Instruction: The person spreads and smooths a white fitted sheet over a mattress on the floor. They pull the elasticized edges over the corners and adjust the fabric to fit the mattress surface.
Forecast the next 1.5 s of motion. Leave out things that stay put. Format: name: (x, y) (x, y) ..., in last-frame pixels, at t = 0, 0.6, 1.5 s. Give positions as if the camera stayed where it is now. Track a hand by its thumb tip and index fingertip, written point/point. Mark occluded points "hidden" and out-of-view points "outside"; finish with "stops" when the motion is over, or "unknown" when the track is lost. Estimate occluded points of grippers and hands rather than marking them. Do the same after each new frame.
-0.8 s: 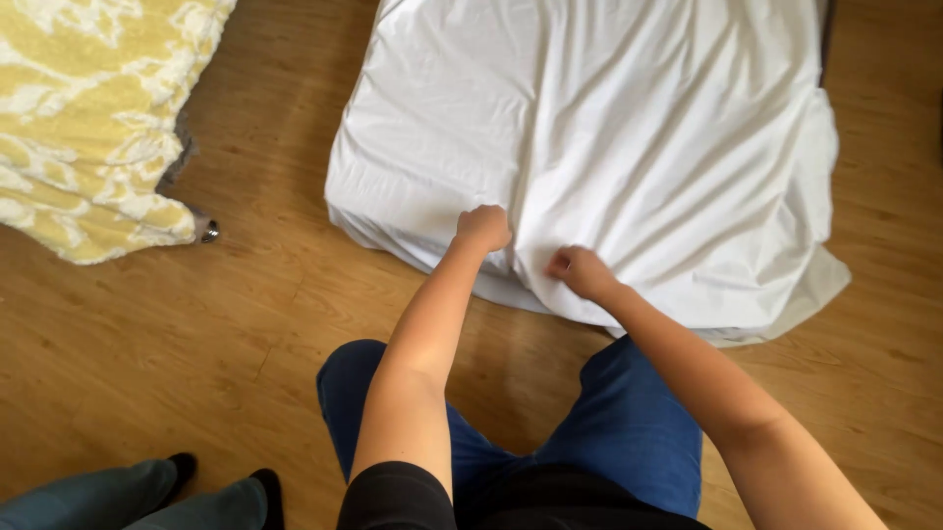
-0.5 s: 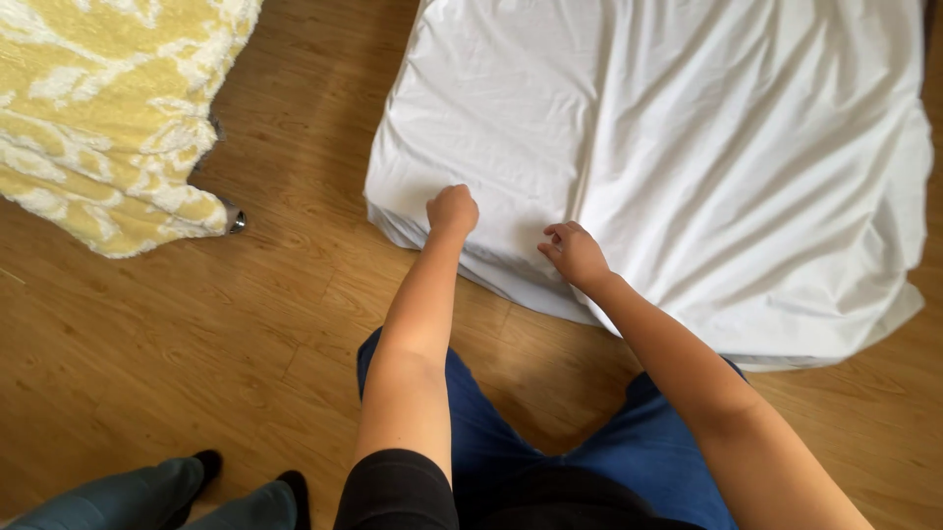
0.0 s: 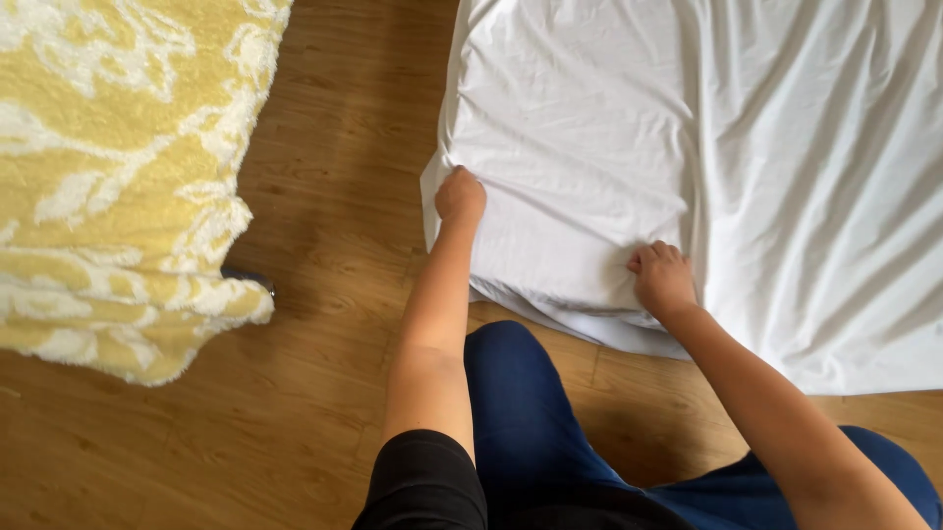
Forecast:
white fitted sheet: (715, 177) (675, 177) (723, 136)
left hand: (472, 180)/(461, 179) (406, 174)/(406, 180) (526, 195)/(507, 174)
right hand: (629, 260)/(639, 261) (556, 242)/(563, 245) (551, 236)/(570, 210)

